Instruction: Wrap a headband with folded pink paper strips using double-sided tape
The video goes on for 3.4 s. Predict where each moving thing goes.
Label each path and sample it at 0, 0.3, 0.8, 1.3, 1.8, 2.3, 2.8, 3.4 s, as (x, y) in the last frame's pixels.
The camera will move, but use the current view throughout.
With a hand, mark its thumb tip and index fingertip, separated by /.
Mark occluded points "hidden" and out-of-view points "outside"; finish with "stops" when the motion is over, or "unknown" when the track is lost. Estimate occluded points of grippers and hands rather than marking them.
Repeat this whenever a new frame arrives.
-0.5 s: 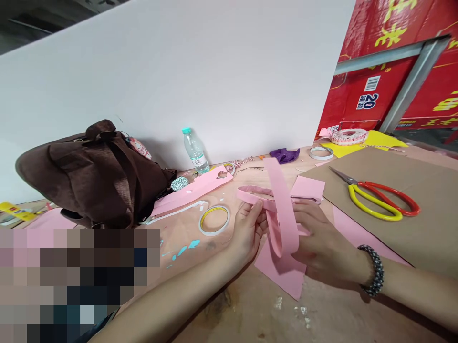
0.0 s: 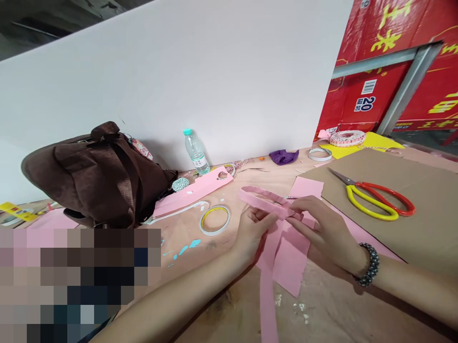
pink-wrapped headband: (270, 202) (273, 208) (272, 210) (271, 211) (271, 211) (274, 207) (270, 205) (273, 209)
long pink paper strip: (268, 272) (262, 276) (255, 281) (257, 282) (257, 284) (264, 285) (269, 281) (319, 284)
left hand: (281, 211)/(277, 208) (291, 222)/(284, 213) (283, 218)/(283, 222) (280, 219)/(280, 226) (279, 217)/(285, 221) (288, 221)/(289, 222) (280, 212)/(279, 223) (282, 214)/(281, 208)
right hand: (291, 218)/(288, 212) (289, 224)/(286, 214) (291, 222)/(289, 218) (290, 224)/(288, 221) (290, 224)/(288, 222) (291, 217)/(290, 214) (295, 221)/(285, 212) (299, 223)/(294, 226)

